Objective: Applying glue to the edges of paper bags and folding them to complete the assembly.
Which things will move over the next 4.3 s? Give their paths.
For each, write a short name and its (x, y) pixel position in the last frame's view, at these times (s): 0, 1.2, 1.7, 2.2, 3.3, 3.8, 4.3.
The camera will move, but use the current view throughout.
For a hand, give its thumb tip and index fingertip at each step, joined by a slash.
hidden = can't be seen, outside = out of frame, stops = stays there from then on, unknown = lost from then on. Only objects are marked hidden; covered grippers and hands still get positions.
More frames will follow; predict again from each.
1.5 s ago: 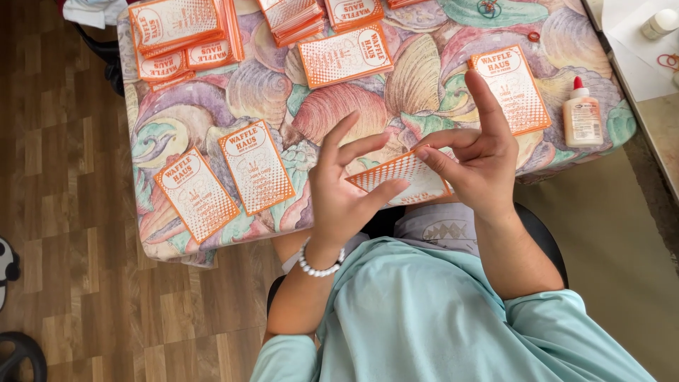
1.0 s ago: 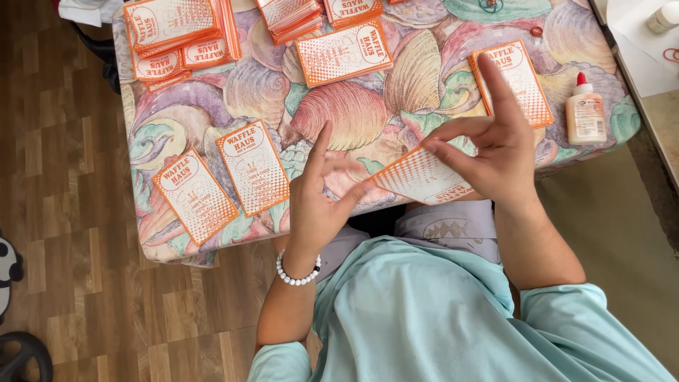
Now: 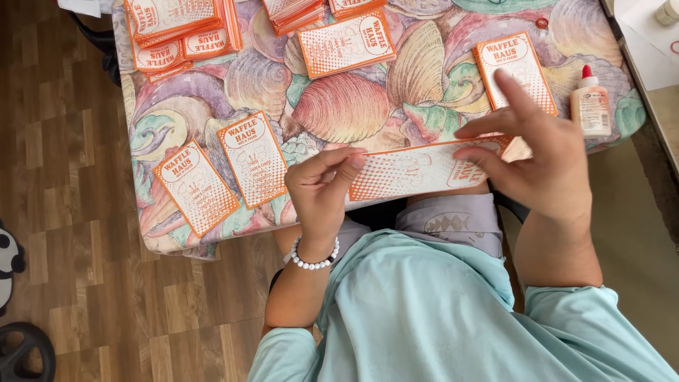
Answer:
orange and white Waffle Haus paper bag: (420, 171) (414, 161) (394, 163) (407, 168) (391, 169) (438, 112) (515, 78)
left hand: (360, 156)/(358, 151) (342, 156)/(340, 151) (353, 150)/(353, 150) (342, 155)/(339, 153) (321, 171)/(321, 167) (434, 192)/(422, 175) (299, 174)/(286, 169)
right hand: (458, 147)/(501, 76) (475, 116)/(533, 35) (402, 142)/(412, 99) (464, 142)/(526, 56) (516, 91)/(556, 53) (469, 118)/(500, 74) (559, 69)/(600, 37)

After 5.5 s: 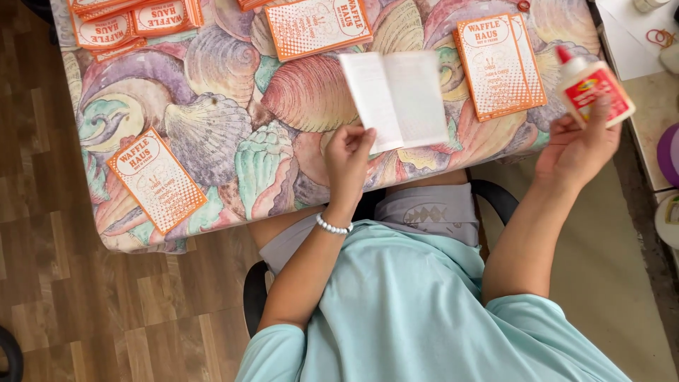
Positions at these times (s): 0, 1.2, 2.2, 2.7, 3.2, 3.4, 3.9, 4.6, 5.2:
orange and white Waffle Haus paper bag: (395, 101) (375, 107) stops
white glue bottle with red tip: (593, 90) (354, 152) (374, 142) (402, 131) (444, 112) (452, 107) (377, 121) (287, 135) (263, 94)
left hand: (374, 133)/(370, 135) (339, 196)/(349, 174) stops
right hand: (606, 100)/(596, 94) (380, 151)/(396, 130) (414, 135)/(431, 120) (440, 117)/(459, 114) (487, 100)/(504, 96) (498, 94)/(517, 88) (446, 102)/(463, 84) (344, 117)/(361, 106) (320, 69)/(332, 52)

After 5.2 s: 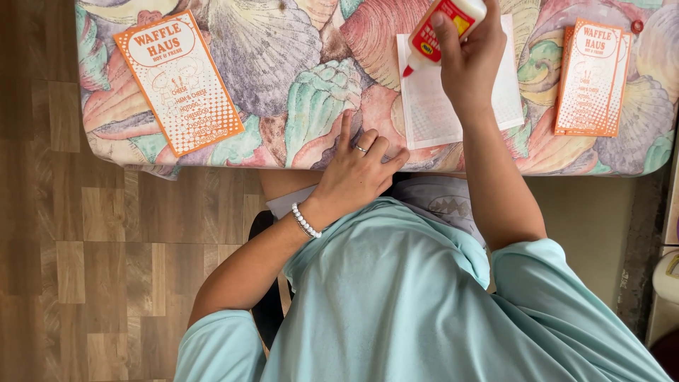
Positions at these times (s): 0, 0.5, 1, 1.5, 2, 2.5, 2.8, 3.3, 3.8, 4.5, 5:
orange and white Waffle Haus paper bag: (459, 83) (459, 83) (459, 83) (459, 83) (459, 83) (459, 83) (459, 83) (450, 90) (457, 84) (449, 139) (503, 145)
white glue bottle with red tip: (443, 28) outside (454, 34) (447, 25) (442, 11) outside (641, 54) (671, 152) outside outside outside
left hand: (389, 173)/(406, 152) (392, 168)/(403, 152) (399, 169)/(408, 156) (404, 173)/(411, 147) (404, 172)/(405, 149) (408, 171)/(405, 149) (453, 74)/(467, 40) (450, 42)/outside (423, 64)/(441, 46) (401, 185)/(424, 147) (520, 138)/(519, 121)
right hand: (439, 15)/outside outside (448, 21)/(460, 16) (438, 11)/outside outside outside (658, 65)/(636, 32) (644, 147)/outside (674, 145)/outside (526, 112)/(501, 41) (502, 147)/(613, 68)

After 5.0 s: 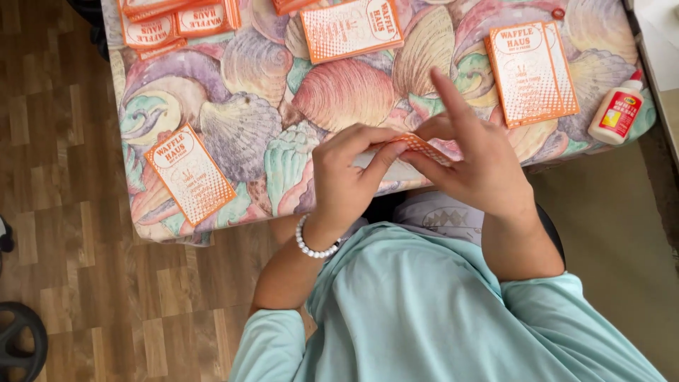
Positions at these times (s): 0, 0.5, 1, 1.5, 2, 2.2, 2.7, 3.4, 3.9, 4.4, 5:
orange and white Waffle Haus paper bag: (412, 152) (408, 169) (406, 172) (403, 168) (388, 169) (384, 168) (379, 151) (378, 160) (401, 160) (403, 178) (417, 191)
left hand: (402, 145)/(395, 132) (376, 149)/(372, 142) (365, 156)/(362, 155) (369, 154)/(334, 113) (368, 160)/(333, 126) (347, 158)/(319, 130) (306, 129)/(302, 109) (368, 157)/(365, 156) (333, 162)/(329, 164) (328, 178)/(320, 177) (335, 191)/(328, 188)
right hand: (405, 154)/(442, 74) (425, 148)/(480, 82) (434, 142)/(491, 70) (428, 140)/(484, 70) (398, 146)/(420, 102) (442, 130)/(487, 66) (402, 142)/(407, 141) (388, 148)/(391, 147) (453, 162)/(477, 90) (459, 148)/(505, 83) (483, 150)/(543, 77)

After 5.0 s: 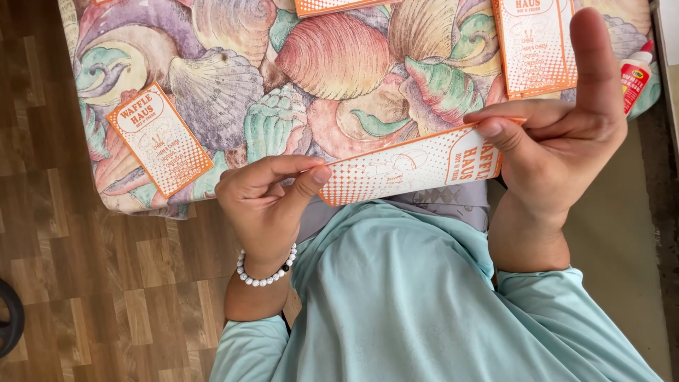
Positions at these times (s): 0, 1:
orange and white Waffle Haus paper bag: (412, 166) (372, 136)
left hand: (323, 163)/(315, 160) (301, 138)/(297, 141)
right hand: (489, 122)/(562, 39) (460, 133)/(501, 18)

